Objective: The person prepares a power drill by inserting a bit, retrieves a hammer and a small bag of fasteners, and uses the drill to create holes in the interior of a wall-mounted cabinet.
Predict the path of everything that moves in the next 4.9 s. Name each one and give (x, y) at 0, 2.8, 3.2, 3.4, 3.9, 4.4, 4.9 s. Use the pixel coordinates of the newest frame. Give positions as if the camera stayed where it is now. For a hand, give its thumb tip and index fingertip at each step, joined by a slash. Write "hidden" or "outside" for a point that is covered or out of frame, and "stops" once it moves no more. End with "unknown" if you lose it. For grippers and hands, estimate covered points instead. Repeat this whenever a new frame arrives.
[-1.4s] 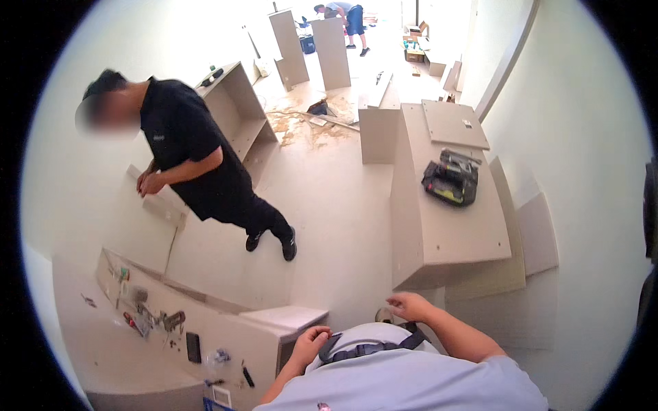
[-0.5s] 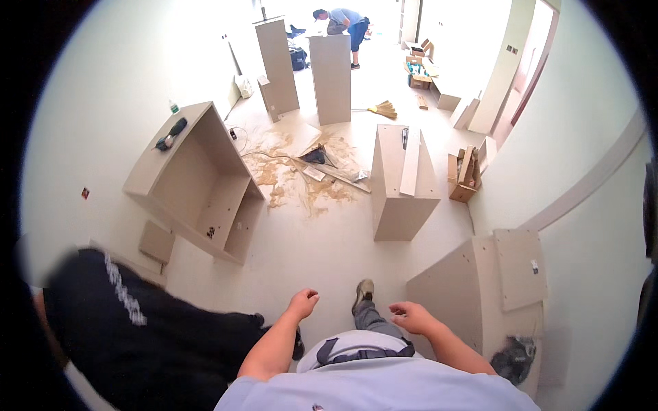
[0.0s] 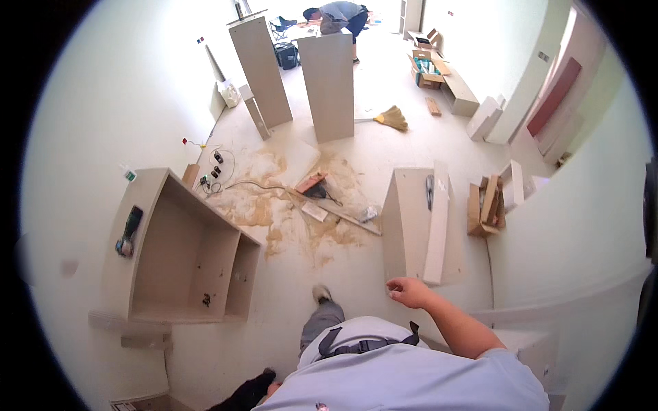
left hand: (281, 376)/(280, 380) (366, 38)/(365, 41) (366, 32)/(365, 34) (374, 35)/(373, 38) (364, 18)/(363, 21) (368, 28)/(368, 29) (331, 18)/(330, 20)
right hand: (391, 295)/(389, 286) (423, 46)/(425, 49) (415, 39)/(415, 41) (409, 29)/(409, 30) (395, 24)/(395, 25) (365, 11)/(364, 12) (345, 13)/(344, 15)

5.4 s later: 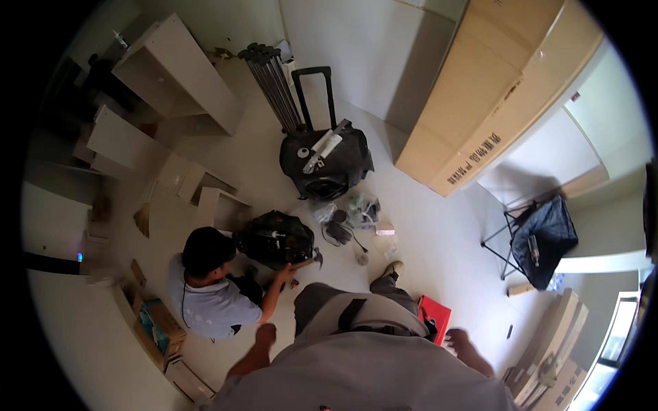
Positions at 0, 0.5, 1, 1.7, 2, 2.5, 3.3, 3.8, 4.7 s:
bundle of metal rails and white strips: (327, 144) (327, 144) (325, 137) (367, 214) stops
metal utility knife: hidden hidden hidden (325, 152) (325, 152) (307, 145) (307, 137) hidden hidden
left hand: (276, 331)/(275, 330) (311, 225)/(309, 222) (317, 156)/(310, 143) (326, 162)/(322, 150) (315, 161)/(310, 153) (297, 152)/(298, 146) (293, 151)/(302, 138) stops
right hand: (446, 332)/(444, 333) (443, 219)/(441, 214) (399, 203)/(399, 196) (379, 220)/(376, 209) (372, 220)/(372, 212) (362, 163)/(363, 170) (361, 147)/(361, 146) (350, 158)/(352, 158) (338, 152)/(333, 142)

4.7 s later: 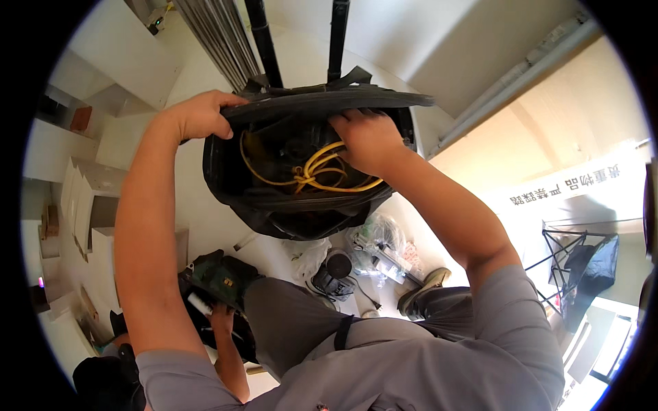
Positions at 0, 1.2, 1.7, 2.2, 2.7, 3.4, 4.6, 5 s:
black cordless hammer drill: hidden (378, 196) (524, 278) (518, 262) (466, 255) (455, 264) (455, 257) (457, 255)
white tape roll: hidden hidden (253, 145) (265, 132) stops
metal utility knife: hidden (253, 124) (268, 136) (255, 149) (246, 156) stops
left hand: (224, 137)/(246, 111) (238, 157)/(259, 127) (270, 199)/(267, 150) (248, 165)/(231, 139) (312, 229)/(312, 225) (318, 191)/(322, 191) (314, 231)/(315, 226) (307, 204)/(312, 200)
right hand: (348, 147)/(337, 120) (418, 234)/(399, 196) (517, 344)/(531, 312) (515, 320)/(513, 305) (479, 302)/(475, 284) (465, 306)/(463, 290) (463, 299)/(461, 282) (464, 296)/(461, 279)

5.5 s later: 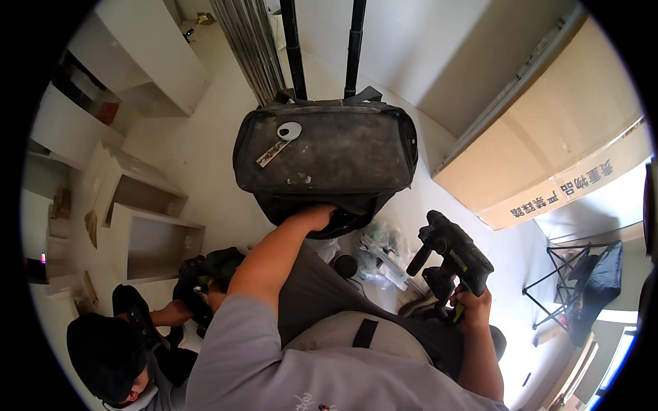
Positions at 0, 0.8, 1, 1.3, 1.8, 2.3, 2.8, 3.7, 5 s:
black cordless hammer drill: (454, 259) (451, 274) (448, 273) (445, 272) (444, 265) (432, 250) (429, 250) (425, 266) (414, 267)
short steel drill bit: hidden hidden hidden hidden hidden (332, 239) (324, 233) (330, 204) (344, 268)
left hand: (332, 214)/(337, 209) (341, 209)/(338, 207) (340, 210)/(338, 208) (339, 209)/(335, 208) (342, 224)/(340, 225) (322, 252)/(327, 256) (319, 245)/(331, 241) (333, 204)/(335, 202) (342, 262)/(346, 263)
right hand: (462, 296)/(462, 282) (457, 311)/(458, 299) (455, 312)/(456, 298) (453, 308)/(454, 294) (450, 299)/(451, 287) (444, 287)/(443, 273) (445, 287)/(442, 269) (450, 318)/(448, 295) (447, 286)/(441, 269)

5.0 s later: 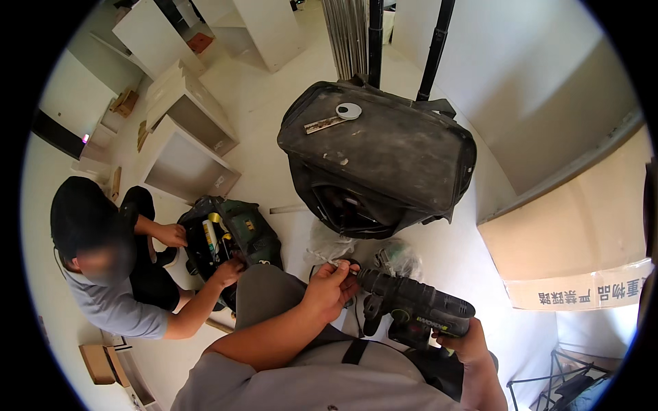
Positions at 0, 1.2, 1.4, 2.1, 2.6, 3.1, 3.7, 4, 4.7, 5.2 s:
black cordless hammer drill: (414, 304) (456, 291) (456, 301) (448, 307) (442, 308) (436, 307) (435, 304) (435, 303) (440, 299) (441, 304)
short steel drill bit: (342, 267) (365, 215) hidden hidden hidden hidden hidden hidden hidden hidden
long drill bit with yellow band: hidden hidden hidden hidden hidden hidden hidden (331, 187) (338, 205) (353, 222)
left hand: (344, 261)/(347, 264) (351, 213)/(352, 213) (362, 217)/(371, 214) (372, 212)/(375, 208) (344, 200)/(343, 198) (321, 191)/(323, 188) (323, 188)/(321, 183) (312, 181)/(312, 175) (294, 172)/(294, 164) (323, 187)/(321, 194)
right hand: (437, 341)/(440, 321) (465, 335)/(472, 318) (462, 346)/(471, 328) (454, 349)/(466, 331) (450, 349)/(462, 333) (448, 348)/(459, 332) (447, 346)/(458, 329) (447, 344)/(457, 329) (451, 350)/(458, 329) (455, 353)/(462, 330)

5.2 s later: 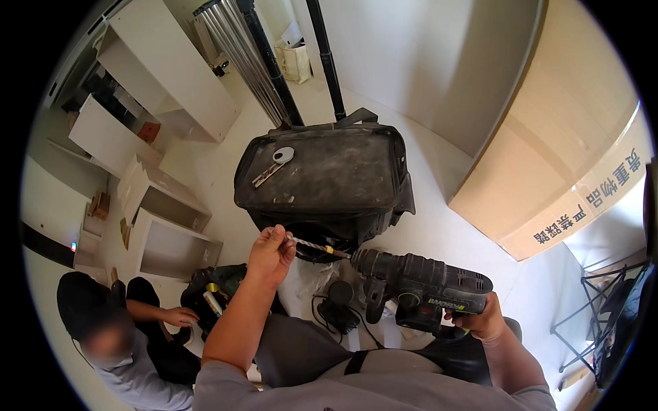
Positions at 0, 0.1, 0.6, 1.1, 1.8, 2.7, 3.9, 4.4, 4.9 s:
black cordless hammer drill: (422, 286) (421, 286) (399, 313) outside outside outside outside outside hidden
long drill bit with yellow band: (314, 246) (315, 247) (306, 269) (264, 343) hidden hidden hidden hidden hidden
claw hammer with wooden handle: hidden hidden hidden hidden (262, 383) (262, 383) (260, 383) (253, 394) hidden
left hand: (277, 226)/(278, 233) (277, 226)/(280, 235) (303, 243)/(298, 254) (268, 320)/(284, 347) outside unknown
right hand: (458, 324)/(453, 301) (456, 323)/(453, 302) (447, 333)/(447, 307) outside unknown

